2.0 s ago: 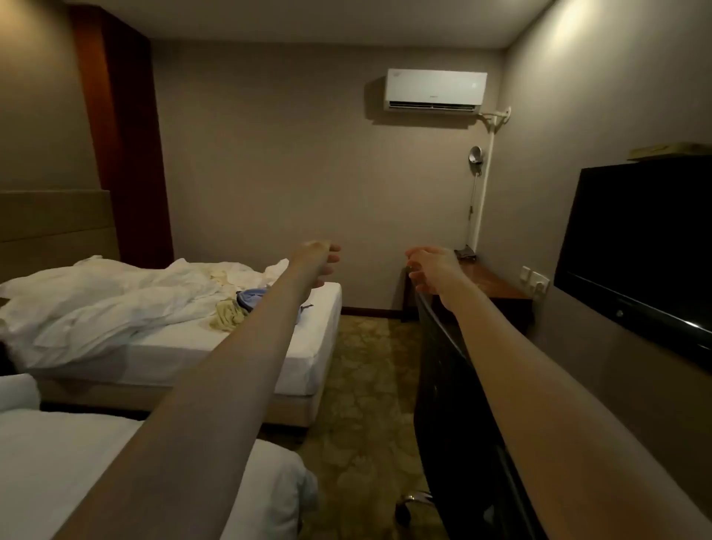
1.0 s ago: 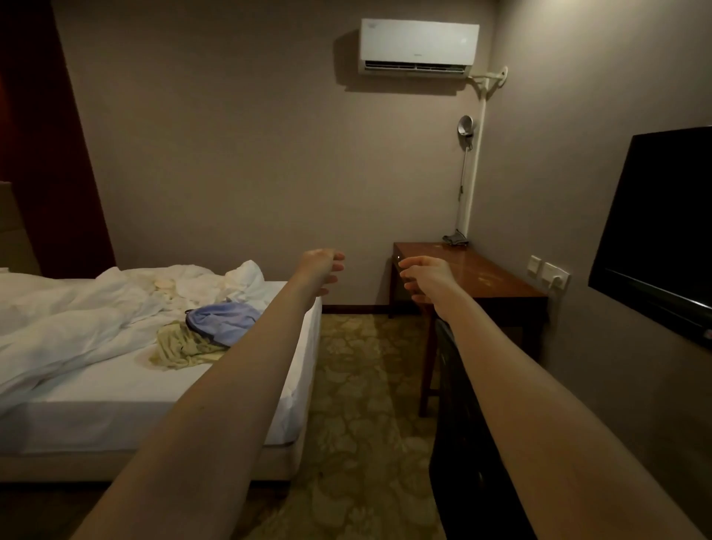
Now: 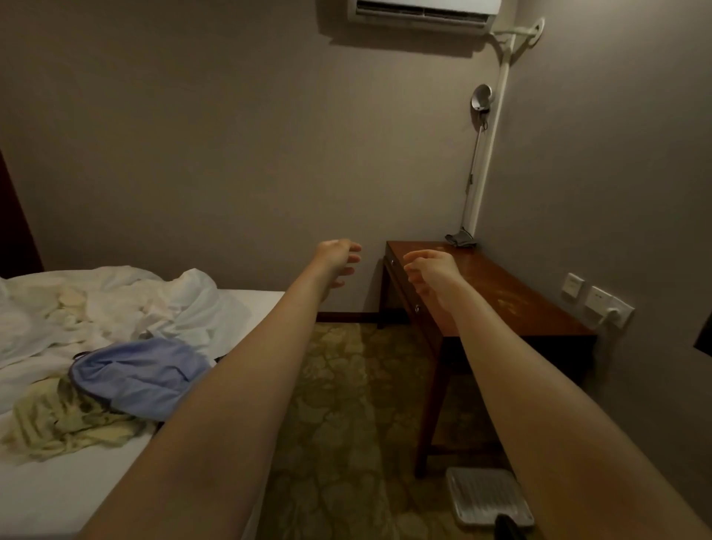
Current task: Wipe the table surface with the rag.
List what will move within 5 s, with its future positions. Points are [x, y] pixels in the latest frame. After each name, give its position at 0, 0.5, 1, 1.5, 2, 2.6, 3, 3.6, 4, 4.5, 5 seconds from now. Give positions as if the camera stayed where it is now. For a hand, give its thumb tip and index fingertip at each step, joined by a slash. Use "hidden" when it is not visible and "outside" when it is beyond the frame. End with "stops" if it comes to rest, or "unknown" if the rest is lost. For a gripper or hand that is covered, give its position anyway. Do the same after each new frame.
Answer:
left hand: [350, 244]/[363, 249] [343, 210]/[352, 214] [341, 204]/[349, 207] [358, 201]/[364, 203] [372, 199]/[377, 200] [376, 190]/[380, 191] [381, 192]/[385, 193] [412, 189]/[415, 191] [427, 196]/[430, 198] [441, 209]/[442, 210] [451, 229]/[451, 232]
right hand: [415, 262]/[403, 261] [385, 225]/[377, 223] [375, 215]/[370, 214] [389, 211]/[384, 210] [397, 208]/[392, 207] [393, 196]/[389, 196] [401, 199]/[398, 199] [432, 203]/[428, 199] [443, 210]/[441, 206] [457, 223]/[456, 222] [461, 238]/[465, 241]

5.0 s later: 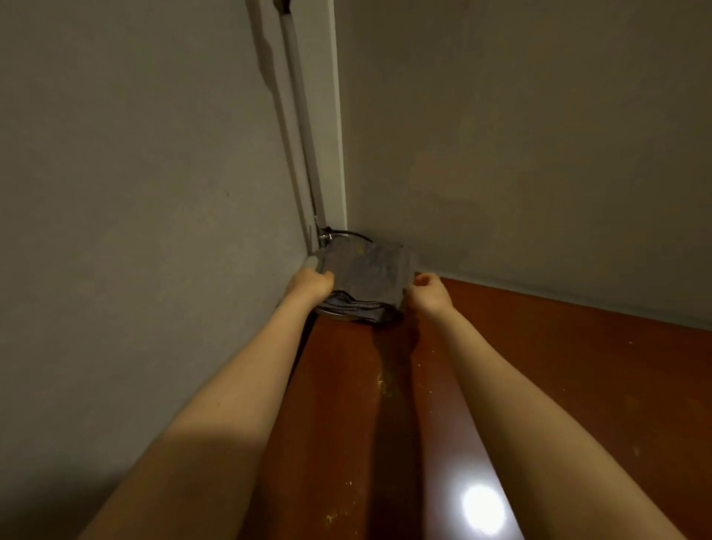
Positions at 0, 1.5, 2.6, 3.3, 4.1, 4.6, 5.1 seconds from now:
folded gray rag: [365, 278] [446, 313] [434, 323] [418, 353] [372, 385] [350, 402] [352, 370]
left hand: [327, 274]/[316, 273] [416, 296]/[409, 275] [429, 307]/[425, 280] [413, 339]/[412, 309] [364, 374]/[362, 340] [340, 388]/[335, 352] [345, 355]/[335, 325]
right hand: [407, 288]/[414, 281] [485, 306]/[514, 285] [442, 306]/[448, 284] [426, 340]/[435, 315] [376, 374]/[387, 344] [353, 389]/[360, 356] [351, 353]/[355, 325]

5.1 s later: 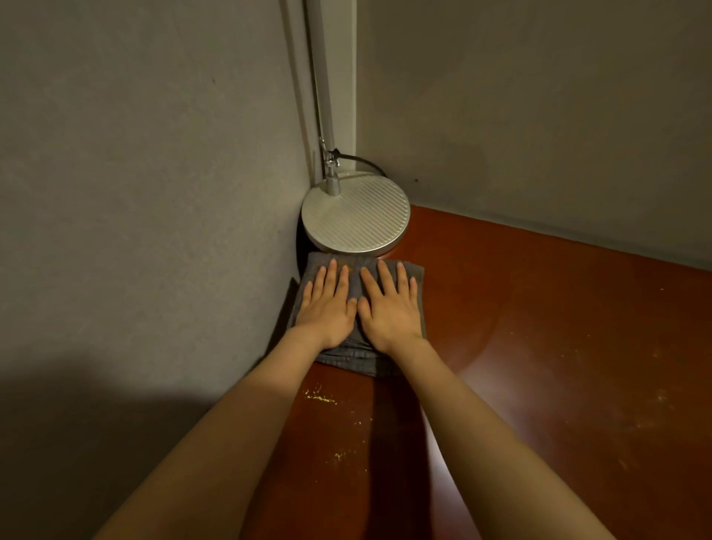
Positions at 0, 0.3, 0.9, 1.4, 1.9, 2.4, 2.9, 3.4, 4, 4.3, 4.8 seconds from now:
folded gray rag: [358, 312] [358, 313] [341, 369] [330, 437] [325, 469] [303, 520] outside outside outside outside outside
left hand: [352, 295]/[342, 263] [350, 299]/[342, 268] [332, 353]/[326, 315] [319, 420]/[310, 374] [315, 449]/[304, 401] [294, 500]/[286, 445] outside/[265, 506] outside/[260, 527] outside outside outside
right hand: [360, 293]/[365, 263] [359, 299]/[365, 268] [342, 356]/[352, 319] [329, 426]/[337, 378] [325, 456]/[334, 404] [303, 508]/[316, 448] outside/[296, 518] outside outside outside outside

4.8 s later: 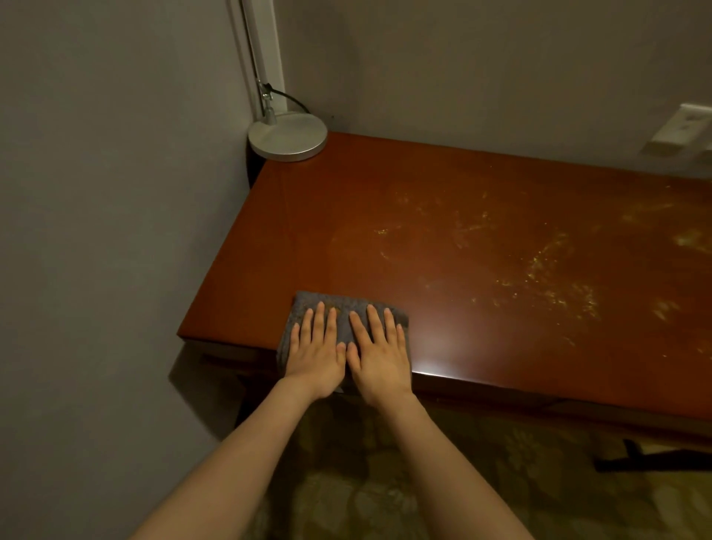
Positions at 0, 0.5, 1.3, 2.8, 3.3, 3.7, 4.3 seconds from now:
folded gray rag: [345, 341] [354, 334] [359, 301] [378, 194] [382, 171] [384, 163] [383, 161]
left hand: [342, 336]/[329, 305] [353, 326]/[344, 293] [361, 281]/[350, 254] [379, 177]/[373, 160] [382, 154]/[378, 139] [384, 147]/[380, 133] [385, 146]/[379, 131]
right hand: [349, 337]/[355, 305] [361, 326]/[366, 295] [367, 282]/[370, 256] [384, 177]/[389, 163] [388, 155]/[392, 142] [390, 147]/[395, 135] [391, 145]/[395, 133]

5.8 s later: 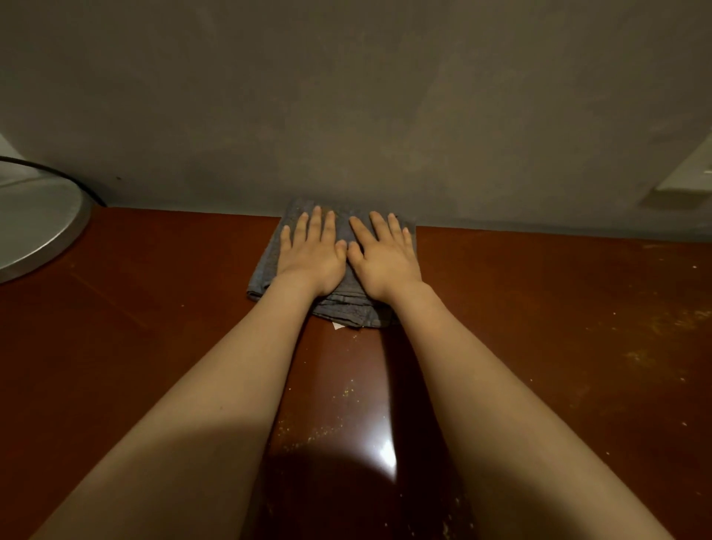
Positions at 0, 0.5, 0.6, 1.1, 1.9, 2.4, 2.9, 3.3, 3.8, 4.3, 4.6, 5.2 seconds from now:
folded gray rag: [339, 263] [332, 279] [325, 284] [258, 311] [231, 378] [220, 460] [214, 539] outside outside outside outside outside
left hand: [339, 237]/[327, 208] [327, 257]/[314, 226] [321, 262]/[307, 231] [249, 286]/[237, 252] [216, 357]/[207, 312] [212, 438]/[207, 377] [202, 516]/[197, 439] outside/[191, 515] outside outside outside outside
right hand: [351, 240]/[354, 213] [339, 258]/[341, 229] [333, 263]/[336, 233] [257, 287]/[266, 252] [224, 356]/[223, 311] [218, 440]/[224, 379] [212, 520]/[221, 444] outside/[219, 520] outside outside outside outside

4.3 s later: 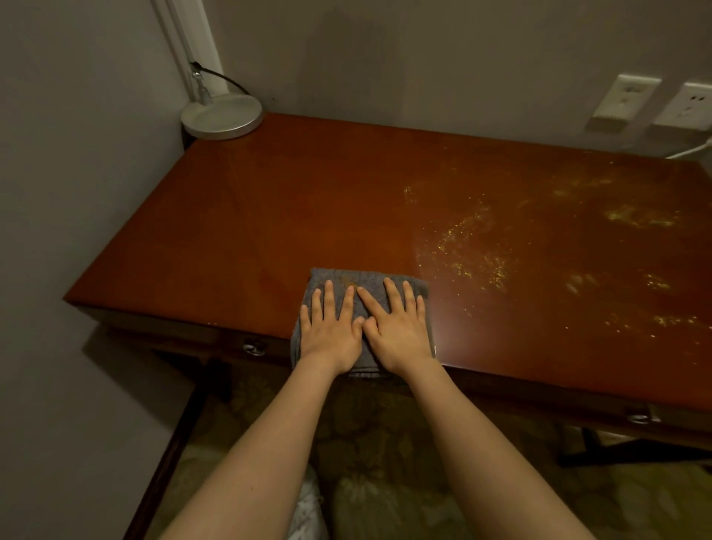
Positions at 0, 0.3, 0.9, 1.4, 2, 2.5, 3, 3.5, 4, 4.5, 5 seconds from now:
folded gray rag: [363, 323] [374, 334] [433, 346] [432, 337] [437, 315] [439, 289] [441, 257] [442, 218] [444, 192] [444, 177] [446, 164]
left hand: [359, 312]/[347, 282] [371, 328]/[357, 295] [434, 345]/[421, 306] [432, 330]/[425, 294] [438, 295]/[429, 263] [439, 268]/[428, 239] [440, 237]/[430, 212] [441, 199]/[430, 178] [444, 175]/[433, 156] [444, 161]/[436, 143] [446, 148]/[439, 131]
right hand: [363, 312]/[361, 281] [375, 328]/[373, 295] [438, 345]/[437, 310] [439, 328]/[439, 300] [445, 292]/[443, 268] [446, 266]/[441, 244] [447, 237]/[442, 217] [447, 199]/[441, 183] [448, 176]/[443, 161] [449, 162]/[445, 148] [452, 148]/[449, 136]

